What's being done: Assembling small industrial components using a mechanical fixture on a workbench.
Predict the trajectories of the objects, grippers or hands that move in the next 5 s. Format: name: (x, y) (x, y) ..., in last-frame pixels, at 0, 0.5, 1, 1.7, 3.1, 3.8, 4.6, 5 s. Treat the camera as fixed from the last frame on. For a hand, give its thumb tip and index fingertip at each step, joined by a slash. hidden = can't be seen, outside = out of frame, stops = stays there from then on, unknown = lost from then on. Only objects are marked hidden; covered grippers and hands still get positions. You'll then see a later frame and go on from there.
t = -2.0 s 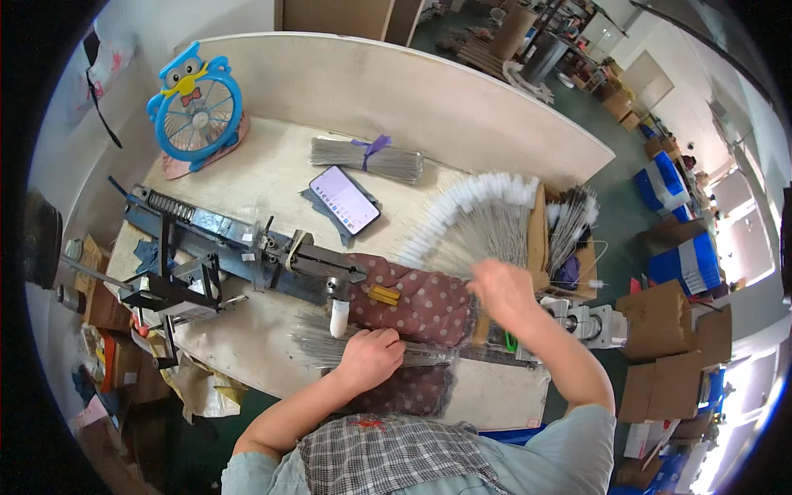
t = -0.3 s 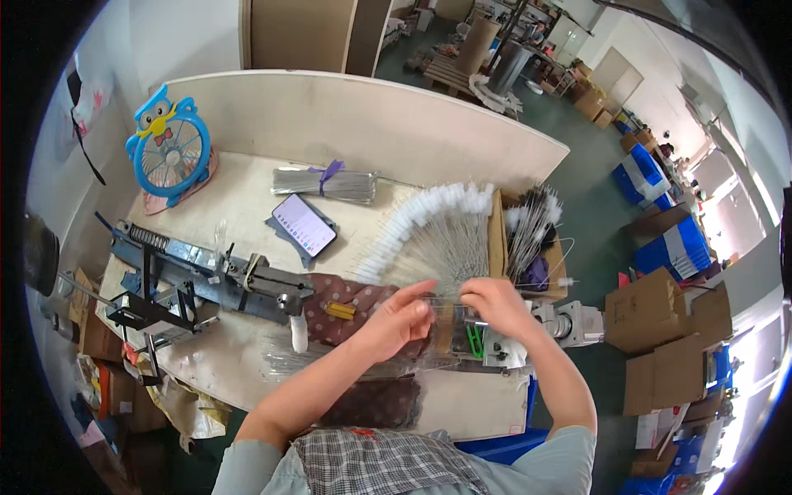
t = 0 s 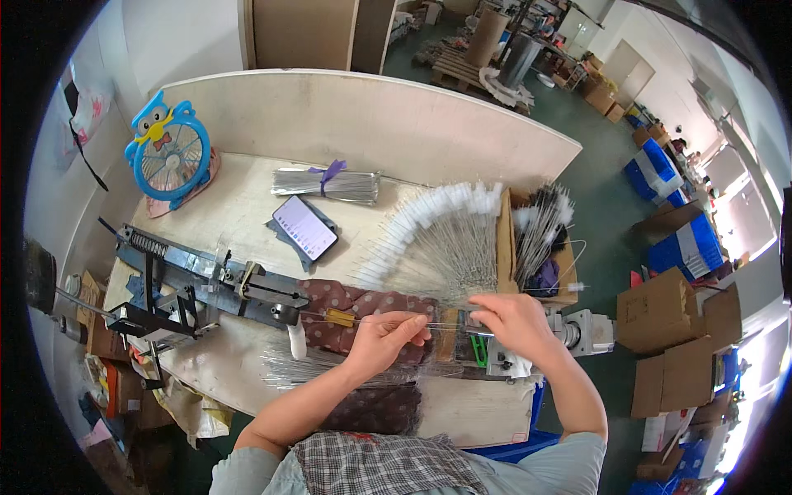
yellow bristle clip: (340, 318) (340, 318) (340, 318) (340, 318) (344, 316) (357, 314) (391, 335) (391, 312)
white-wrapped clamp handle: (297, 340) (297, 340) (297, 340) (329, 341) (309, 340) stops
thin metal brush wire: (448, 324) (356, 316) (315, 302) (319, 301) hidden hidden hidden (344, 308)
tuft of white bristles: hidden hidden hidden hidden hidden hidden (231, 328) (372, 311)
left hand: (421, 321)/(426, 320) (358, 346)/(370, 341) (317, 343)/(345, 360) (340, 341)/(338, 357) (188, 377)/(173, 381) (205, 344)/(220, 346) (232, 336)/(237, 338) (367, 321)/(372, 323)
right hand: (473, 318)/(473, 307) (385, 324)/(384, 317) (323, 303)/(326, 300) (328, 302)/(331, 299) (352, 341)/(346, 333) (361, 318)/(356, 301) (399, 336)/(393, 324) (404, 318)/(398, 304)

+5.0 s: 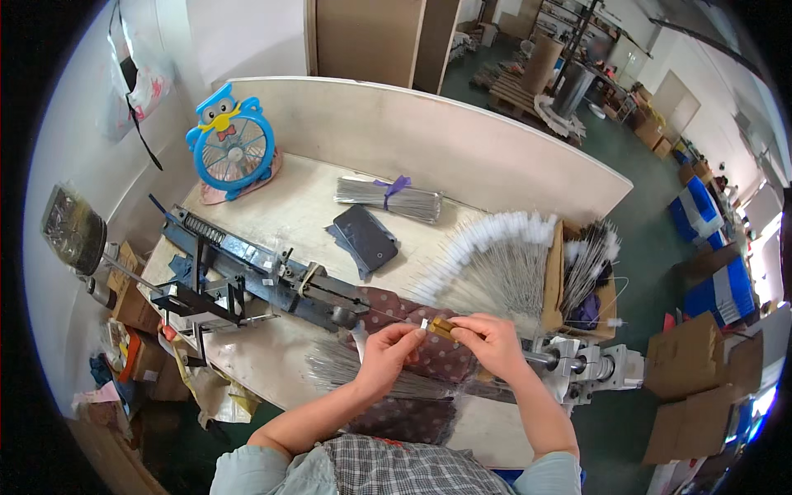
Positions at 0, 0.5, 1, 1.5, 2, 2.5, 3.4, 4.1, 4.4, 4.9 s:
yellow bristle clip: (442, 328) (414, 310) (406, 318) (400, 311) (389, 313) (394, 310) (391, 311) (394, 314) (396, 320) (385, 323)
tuft of white bristles: (424, 324) (393, 316) (392, 314) (388, 315) (383, 314) (384, 313) (389, 314) (391, 314) (392, 321) (409, 357)
left hand: (418, 333)/(423, 336) (392, 323)/(398, 325) (389, 321)/(398, 327) (370, 311)/(395, 319) (389, 321)/(396, 320) (379, 319)/(393, 318) (382, 317)/(392, 313) (378, 316)/(391, 316) (350, 316)/(390, 315) (293, 343)/(296, 330)
right hand: (455, 334)/(451, 321) (427, 320)/(427, 308) (413, 319)/(413, 311) (402, 321)/(406, 308) (407, 329)/(404, 315) (397, 330)/(393, 311) (405, 329)/(405, 313) (409, 332)/(410, 313) (424, 339)/(426, 327) (484, 384)/(483, 373)

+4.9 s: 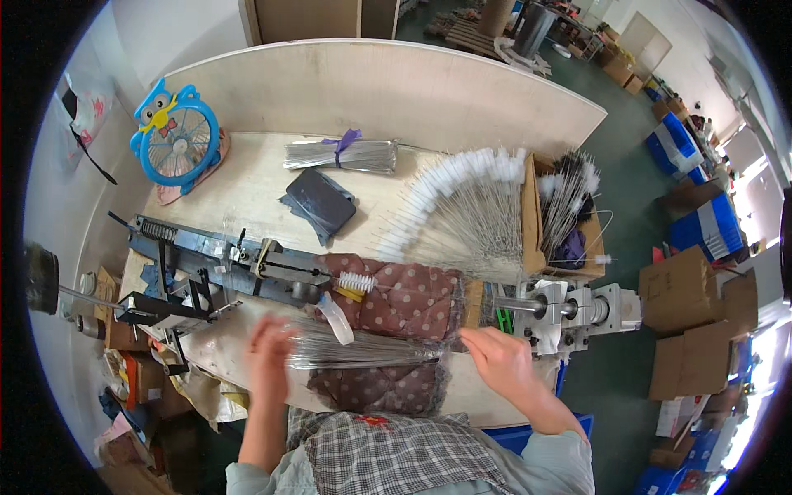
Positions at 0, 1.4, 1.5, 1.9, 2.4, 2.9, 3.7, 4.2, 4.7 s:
yellow bristle clip: (350, 292) (350, 292) (350, 292) (350, 292) (350, 292) (350, 292) (350, 292) (354, 305) (357, 319)
thin metal brush wire: (415, 292) (415, 292) (415, 292) (487, 304) hidden hidden hidden hidden hidden
thin metal brush wire: hidden hidden (507, 370) (490, 332) (464, 279) (366, 286) (341, 273) (407, 288) (407, 288)
left hand: (264, 331)/(267, 316) (357, 348)/(382, 361) (404, 366)/(416, 371) (477, 305)/(476, 297) (447, 310)/(448, 294) (356, 343)/(358, 333) (349, 313)/(337, 322) (343, 326)/(334, 323) (214, 321)/(227, 322)
right hand: (469, 343)/(465, 333) (489, 362)/(491, 359) (525, 361)/(526, 355) (601, 313)/(597, 298) (489, 283)/(484, 271) (388, 299)/(394, 288) (350, 284)/(353, 277) (353, 305)/(353, 295) (365, 321)/(372, 311)

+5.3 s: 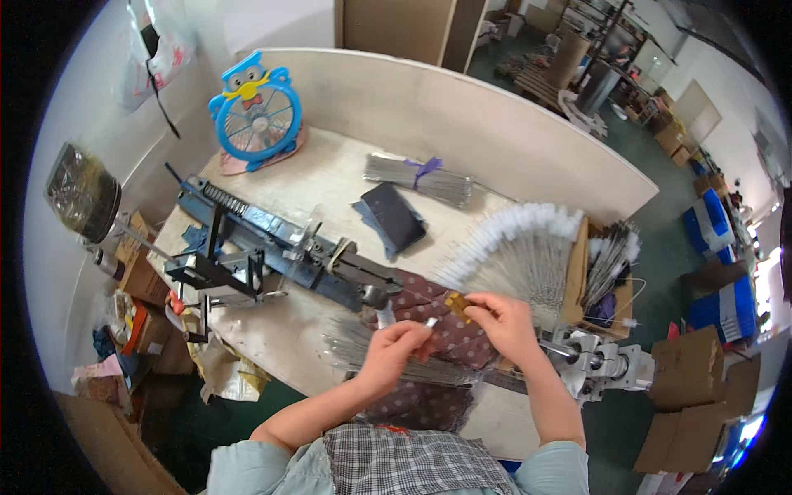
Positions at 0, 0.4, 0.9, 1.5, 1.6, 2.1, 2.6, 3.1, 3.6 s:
yellow bristle clip: (459, 306) (473, 325) (423, 288) (422, 302) (425, 302) (425, 295) (420, 296) (420, 294) (427, 300)
tuft of white bristles: (431, 323) (470, 312) (420, 294) (415, 298) (417, 294) (420, 296) stops
left hand: (418, 329)/(424, 336) (452, 316)/(459, 321) (411, 302)/(423, 307) (390, 293)/(416, 296) (393, 294)/(415, 298) (417, 300)/(422, 299) (409, 299)/(415, 307) (413, 302)/(420, 301) (395, 297)/(416, 296)
right hand: (472, 313)/(471, 301) (486, 325)/(483, 312) (436, 298)/(438, 289) (416, 311)/(425, 288) (419, 308)/(429, 285) (439, 314)/(436, 298) (429, 311)/(429, 290) (435, 312)/(435, 297) (448, 319)/(453, 303)

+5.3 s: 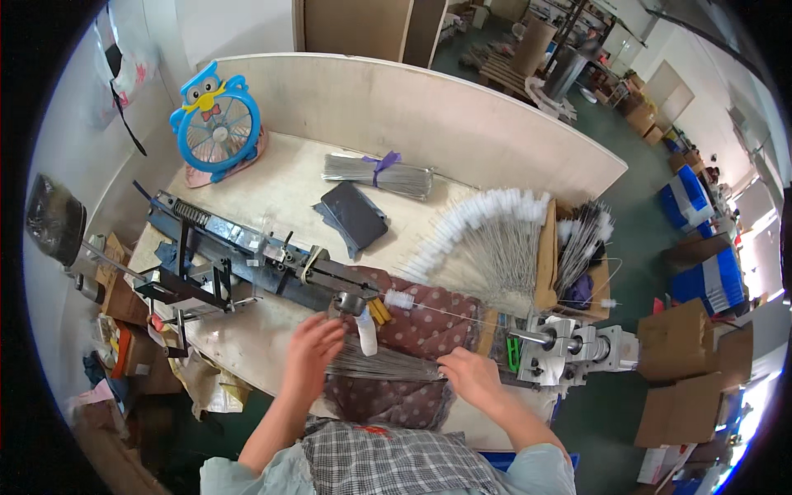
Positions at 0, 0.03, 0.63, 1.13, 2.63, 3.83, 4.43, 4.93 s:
yellow bristle clip: (377, 311) (377, 311) (377, 311) (377, 311) (377, 311) (382, 328) (438, 311) (444, 312)
thin metal brush wire: (453, 316) (453, 316) (453, 316) (471, 302) hidden hidden hidden hidden
thin metal brush wire: hidden hidden hidden (488, 372) (356, 285) (393, 299) stops
tuft of white bristles: (398, 299) (398, 299) (398, 299) (410, 287) hidden hidden hidden hidden
tuft of white bristles: hidden hidden hidden hidden hidden (234, 307) (414, 306) (425, 302)
left hand: (308, 331)/(316, 324) (333, 330)/(339, 322) (432, 358)/(443, 349) (489, 314)/(491, 305) (365, 321)/(360, 337) (230, 309)/(241, 315) (406, 314)/(414, 319) (420, 313)/(424, 317)
right hand: (442, 369)/(441, 363) (442, 370)/(441, 363) (452, 370)/(452, 366) (499, 386)/(496, 373) (373, 294)/(379, 292) (389, 335)/(396, 327) (447, 315)/(446, 303) (451, 315)/(446, 305)

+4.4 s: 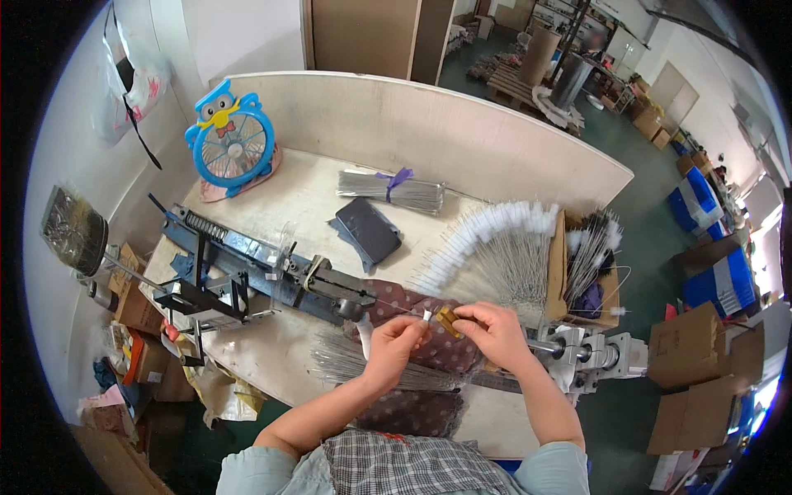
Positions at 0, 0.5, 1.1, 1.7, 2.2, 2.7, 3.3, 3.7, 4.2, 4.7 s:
yellow bristle clip: (449, 322) (456, 322) (405, 309) (403, 310) (398, 306) (393, 305) (393, 303) (391, 302) (396, 305) (400, 305)
tuft of white bristles: (427, 317) (438, 313) (395, 302) (392, 304) (397, 305) stops
left hand: (419, 325)/(427, 330) (433, 324)/(436, 328) (387, 309)/(402, 319) (373, 308)/(389, 310) (396, 312)/(400, 307) (382, 312)/(394, 308) (380, 310)/(394, 312) (383, 308)/(394, 306) (391, 310)/(395, 307) (375, 308)/(394, 303)
right hand: (458, 325)/(458, 314) (462, 325)/(458, 316) (413, 302)/(413, 298) (402, 316)/(406, 297) (415, 322)/(412, 306) (406, 322)/(402, 303) (399, 314)/(397, 294) (407, 318)/(408, 301) (411, 320)/(413, 305) (423, 324)/(425, 309)

